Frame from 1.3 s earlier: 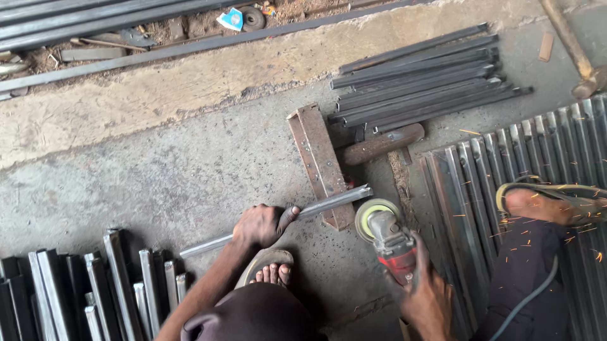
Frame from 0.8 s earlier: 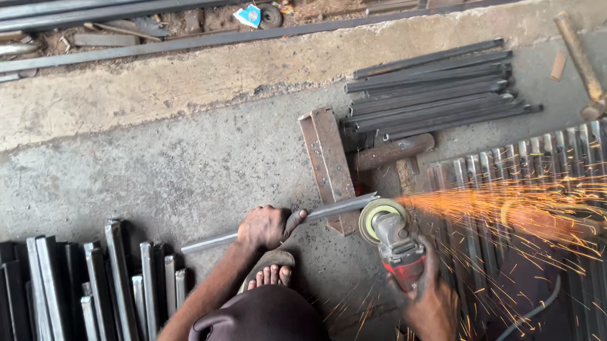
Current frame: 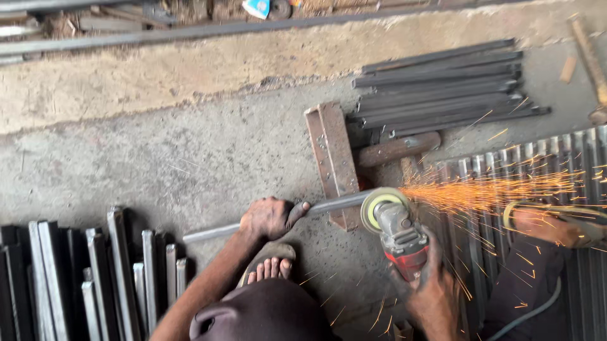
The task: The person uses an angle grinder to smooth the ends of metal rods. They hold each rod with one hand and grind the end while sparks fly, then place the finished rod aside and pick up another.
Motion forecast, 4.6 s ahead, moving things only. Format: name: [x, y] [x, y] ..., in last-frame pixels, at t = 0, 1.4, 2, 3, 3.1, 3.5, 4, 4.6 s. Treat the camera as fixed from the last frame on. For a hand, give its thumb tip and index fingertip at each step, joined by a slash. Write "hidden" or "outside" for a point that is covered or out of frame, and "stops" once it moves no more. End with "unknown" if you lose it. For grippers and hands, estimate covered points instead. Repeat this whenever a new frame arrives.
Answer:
red and grey angle grinder: [403, 242] [385, 242] [382, 245] [383, 252] [414, 258] [403, 253] [374, 243] [396, 236]
left hand: [308, 207]/[290, 220] [305, 216]/[283, 215] [300, 213]/[281, 216] [298, 212]/[285, 221] [298, 211]/[285, 223] [305, 220]/[284, 209] [300, 220]/[280, 211] [285, 213]/[282, 215]
right hand: [390, 270]/[427, 228] [375, 271]/[413, 225] [371, 268]/[407, 227] [374, 278]/[406, 237] [404, 285]/[431, 246] [392, 275]/[432, 242] [372, 268]/[402, 230] [385, 262]/[427, 225]

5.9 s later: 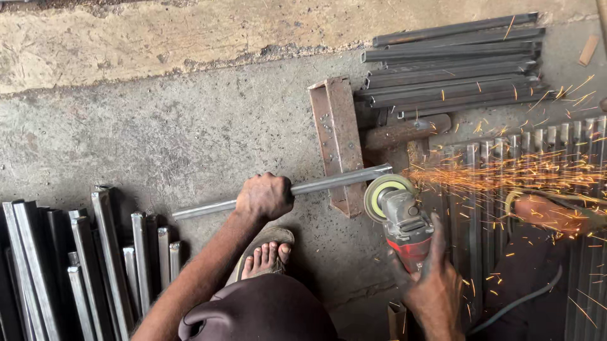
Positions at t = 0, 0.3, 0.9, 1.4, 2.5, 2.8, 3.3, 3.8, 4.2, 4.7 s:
red and grey angle grinder: [407, 229] [409, 230] [429, 228] [410, 220] [419, 229] [415, 225] [410, 216] [408, 224] [414, 220] [419, 219]
right hand: [394, 255]/[442, 216] [395, 254]/[441, 214] [412, 254]/[463, 214] [396, 246]/[447, 205] [404, 257]/[456, 218] [401, 251]/[448, 206] [395, 245]/[441, 207] [396, 247]/[438, 208] [403, 248]/[445, 207] [405, 249]/[449, 209]

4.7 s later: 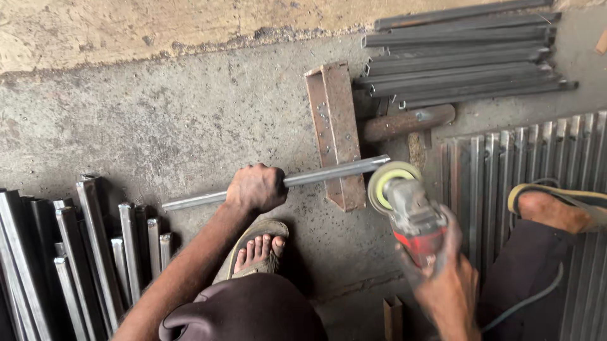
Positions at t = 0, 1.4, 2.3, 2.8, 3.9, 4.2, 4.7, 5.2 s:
red and grey angle grinder: [414, 220] [413, 238] [404, 224] [408, 243] [409, 221] [415, 232] [413, 228] [414, 223]
left hand: [281, 190]/[275, 190] [280, 188]/[273, 190] [272, 185]/[274, 175] [289, 189]/[278, 178] [285, 193]/[283, 180] stops
right hand: [400, 250]/[446, 210] [397, 264]/[444, 222] [384, 248]/[435, 209] [392, 272]/[443, 231] [394, 249]/[448, 204] [398, 260]/[452, 212] [397, 257]/[452, 211] [398, 253]/[453, 213]

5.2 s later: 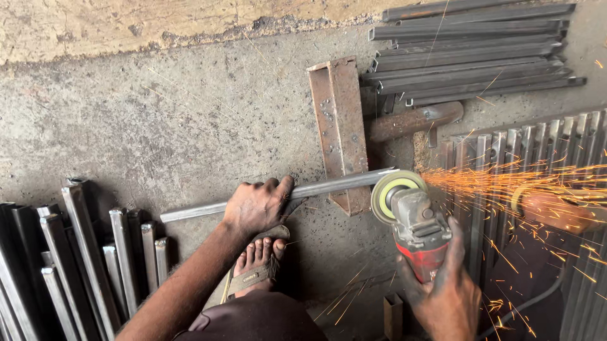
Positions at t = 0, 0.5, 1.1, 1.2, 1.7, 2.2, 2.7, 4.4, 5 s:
red and grey angle grinder: [418, 230] [411, 228] [405, 235] [399, 247] [376, 232] [405, 228] [435, 236] [289, 198] [391, 232]
square steel rod: [282, 194] [279, 199] [278, 197] [280, 199] [279, 200] [282, 197] [278, 197] [254, 200] [257, 187]
left hand: [285, 201]/[281, 185] [285, 202]/[281, 188] [281, 198]/[281, 189] [281, 197]/[282, 188] [279, 203]/[281, 188] [281, 203]/[276, 192] [293, 205]/[273, 196] [280, 208]/[283, 187] [258, 194]/[268, 177]
right hand: [402, 261]/[458, 219] [398, 259]/[451, 215] [394, 266]/[446, 222] [388, 280]/[435, 226] [369, 264]/[413, 210] [387, 257]/[436, 215] [413, 262]/[471, 225] [241, 242]/[247, 172] [375, 257]/[423, 217]

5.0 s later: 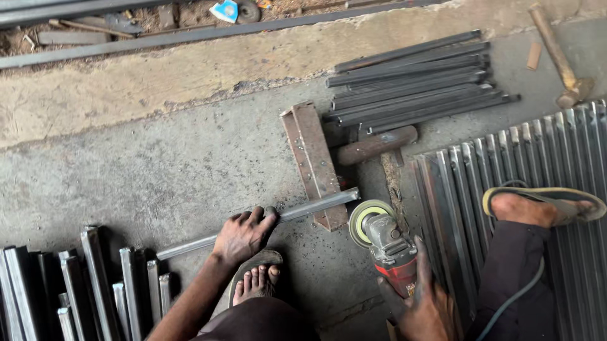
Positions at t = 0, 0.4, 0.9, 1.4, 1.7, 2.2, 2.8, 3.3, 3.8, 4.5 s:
red and grey angle grinder: [392, 252] [387, 245] [397, 244] [394, 241] [394, 243] [397, 240] [396, 242] [392, 252] [403, 263] [376, 238]
left hand: [263, 230]/[272, 213] [272, 229]/[279, 214] [273, 228]/[283, 211] [281, 246]/[289, 212] [282, 235]/[292, 211] [283, 240]/[290, 211] [284, 251]/[288, 215] [279, 227]/[290, 214] [277, 227]/[291, 212] [276, 228]/[285, 214]
right hand: [380, 279]/[419, 234] [375, 272]/[417, 225] [389, 267]/[426, 223] [384, 272]/[424, 224] [385, 272]/[423, 220] [390, 271]/[429, 220] [386, 273]/[427, 225] [383, 280]/[421, 228] [392, 295]/[433, 242] [366, 267]/[409, 218]

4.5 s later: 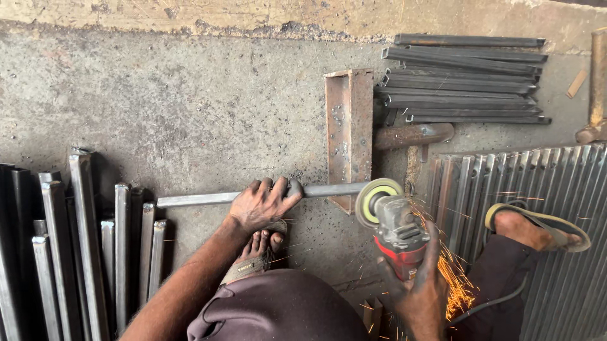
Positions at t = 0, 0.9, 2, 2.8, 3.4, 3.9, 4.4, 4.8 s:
red and grey angle grinder: [398, 233] [393, 272] [393, 251] [395, 254] [397, 253] [402, 252] [399, 231] [391, 227]
square steel rod: [275, 193] [260, 205] [256, 191] [257, 181] [258, 182] [262, 176] stops
left hand: [285, 198]/[299, 186] [265, 208]/[264, 194] [254, 195]/[261, 181] [262, 185]/[254, 183] [263, 183]/[254, 182] [267, 181]/[257, 178] [264, 181]/[254, 184] [265, 181]/[257, 183]
right hand: [382, 259]/[438, 221] [385, 303]/[419, 263] [383, 279]/[417, 245] [387, 283]/[416, 247] [394, 281]/[410, 242] [401, 278]/[409, 242] [397, 258]/[412, 223] [392, 256]/[404, 224]

